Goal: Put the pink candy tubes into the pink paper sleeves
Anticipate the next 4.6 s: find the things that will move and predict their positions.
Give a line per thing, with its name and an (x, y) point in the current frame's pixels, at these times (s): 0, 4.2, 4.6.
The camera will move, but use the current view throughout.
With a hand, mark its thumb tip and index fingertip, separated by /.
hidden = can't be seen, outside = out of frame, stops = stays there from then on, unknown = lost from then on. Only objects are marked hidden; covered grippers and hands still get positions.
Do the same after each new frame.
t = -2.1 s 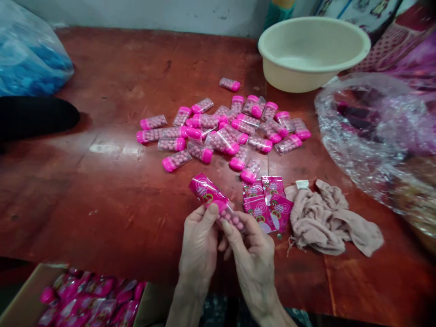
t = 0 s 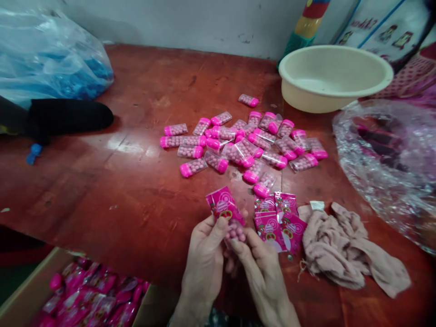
crumpled beige cloth: (347, 247) (389, 272) outside
left hand: (230, 216)/(238, 223) (376, 260)/(353, 242) (293, 245)/(300, 224)
right hand: (232, 241)/(228, 252) (382, 259)/(364, 250) outside/(418, 251)

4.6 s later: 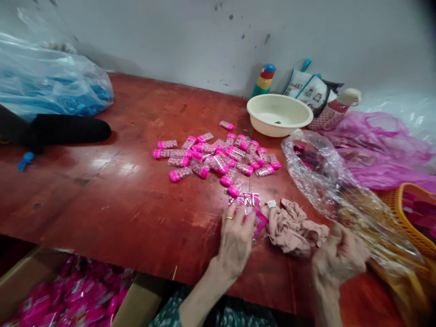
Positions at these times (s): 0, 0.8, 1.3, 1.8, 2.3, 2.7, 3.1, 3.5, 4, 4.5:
pink printed sleeve: (259, 222) (250, 216) (243, 206) (252, 211) (242, 215) (238, 214) (224, 210) (218, 211) (212, 215) (204, 215)
left hand: (253, 227)/(257, 211) (250, 226)/(244, 202) (242, 214)/(242, 209) (237, 210)/(240, 208) (232, 206)/(235, 210) (242, 212)/(245, 212) (225, 206)/(225, 207) (219, 206)/(218, 206) (211, 209)/(205, 201) (205, 209)/(198, 206)
right hand: (332, 228)/(325, 222) (265, 219)/(262, 223) (253, 204)/(246, 205) (269, 203)/(263, 203) (255, 209)/(250, 209) (248, 209)/(241, 208) (224, 218)/(222, 232) (229, 213)/(226, 229) (223, 212)/(223, 226) (213, 213)/(210, 222)

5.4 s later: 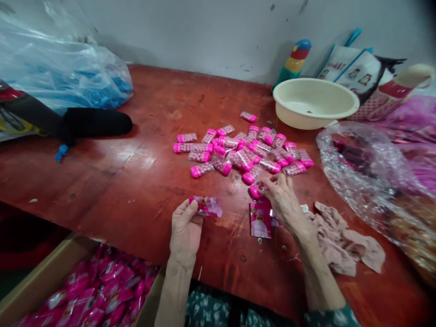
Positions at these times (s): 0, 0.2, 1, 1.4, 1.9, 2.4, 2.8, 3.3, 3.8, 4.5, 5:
pink printed sleeve: (206, 206) (207, 205) (219, 205) (223, 202) (225, 199) (224, 200) (229, 203) (227, 208) (227, 207) (227, 203) (231, 203)
pink-capped candy tube: (258, 189) (259, 191) (244, 213) (249, 213) (247, 219) (246, 221) (252, 219) (246, 222) (246, 220) (245, 221) (251, 224)
left hand: (198, 202)/(195, 202) (199, 200)/(196, 201) (217, 203)/(211, 202) (226, 203)/(224, 197) (231, 205)/(236, 207) (235, 207)/(242, 205) (244, 212)/(246, 211) (221, 203)/(223, 206) (223, 200)/(225, 199) (235, 205)/(231, 197) (246, 215)/(242, 214)
right hand: (262, 189)/(260, 187) (260, 188)/(264, 190) (238, 214)/(238, 206) (241, 215)/(243, 202) (241, 220)/(244, 211) (238, 224)/(242, 215) (242, 222)/(243, 202) (241, 225)/(237, 210) (239, 222)/(240, 208) (239, 223)/(241, 214) (243, 228)/(242, 227)

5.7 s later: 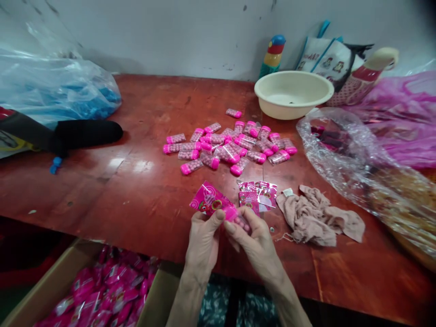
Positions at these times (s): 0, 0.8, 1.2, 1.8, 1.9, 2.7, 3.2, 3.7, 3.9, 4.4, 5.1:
pink printed sleeve: (209, 201) (212, 200) (211, 195) (226, 201) (228, 203) (230, 211) (225, 210) (219, 207) (221, 206) (222, 208) (219, 200)
pink-capped candy tube: (237, 218) (233, 224) (239, 213) (250, 202) (250, 202) (250, 202) (250, 202) (250, 202) (250, 202) (250, 202) (247, 206)
left hand: (226, 209)/(226, 211) (226, 202)/(231, 203) (217, 196)/(228, 200) (228, 205)/(227, 200) (222, 204)/(213, 192) (223, 204)/(216, 202) (229, 209)/(232, 204) (214, 198)/(216, 199) (218, 198)/(219, 198) (215, 197)/(217, 199) (219, 196)/(221, 192)
right hand: (227, 223)/(231, 227) (223, 225)/(225, 226) (234, 215)/(234, 217) (243, 207)/(239, 201) (243, 207)/(239, 206) (236, 207)/(236, 210) (237, 208)/(231, 215) (230, 214)/(236, 203) (227, 216)/(230, 207) (231, 213)/(233, 219) (238, 207)/(242, 206)

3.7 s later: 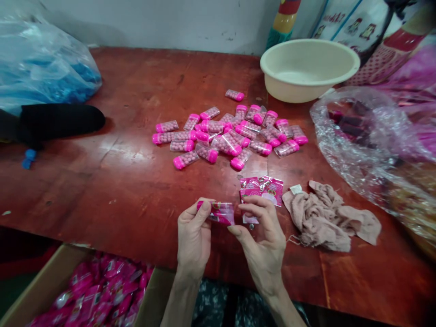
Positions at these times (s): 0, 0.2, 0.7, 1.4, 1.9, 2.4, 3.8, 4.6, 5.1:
pink printed sleeve: (217, 213) (219, 212) (220, 213) (216, 206) (250, 186) (261, 152) (249, 146) (260, 134) (266, 140)
pink-capped candy tube: (254, 204) (254, 204) (254, 204) (251, 211) (280, 201) (284, 178) (267, 177) (267, 158) (267, 163)
left hand: (211, 202)/(213, 202) (215, 201)/(217, 201) (211, 200)/(214, 202) (216, 201)/(219, 195) (252, 179)/(256, 172) (269, 158)/(260, 160) (267, 160)/(265, 161) (267, 148)/(266, 163) (278, 160)/(273, 166)
right hand: (230, 221)/(237, 209) (226, 223)/(230, 214) (232, 219)/(233, 226) (240, 213)/(244, 209) (267, 205)/(262, 189) (271, 178)/(273, 164) (258, 176)/(254, 181) (267, 160)/(260, 172) (266, 164)/(254, 172)

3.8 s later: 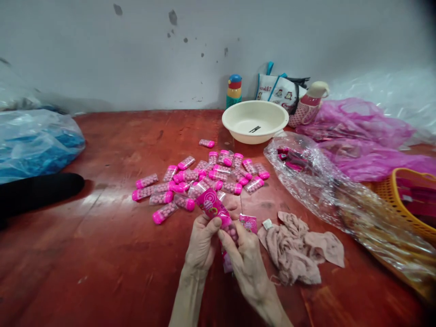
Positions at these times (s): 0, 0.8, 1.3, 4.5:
pink printed sleeve: (212, 205) (221, 191) (227, 194) (239, 223)
pink-capped candy tube: (230, 230) (229, 211) (230, 215) (258, 254)
left hand: (225, 218)/(227, 215) (227, 204)/(230, 214) (237, 212)/(237, 215) (249, 242)/(251, 234)
right hand: (223, 230)/(222, 234) (228, 214)/(227, 223) (229, 218)/(222, 224) unknown

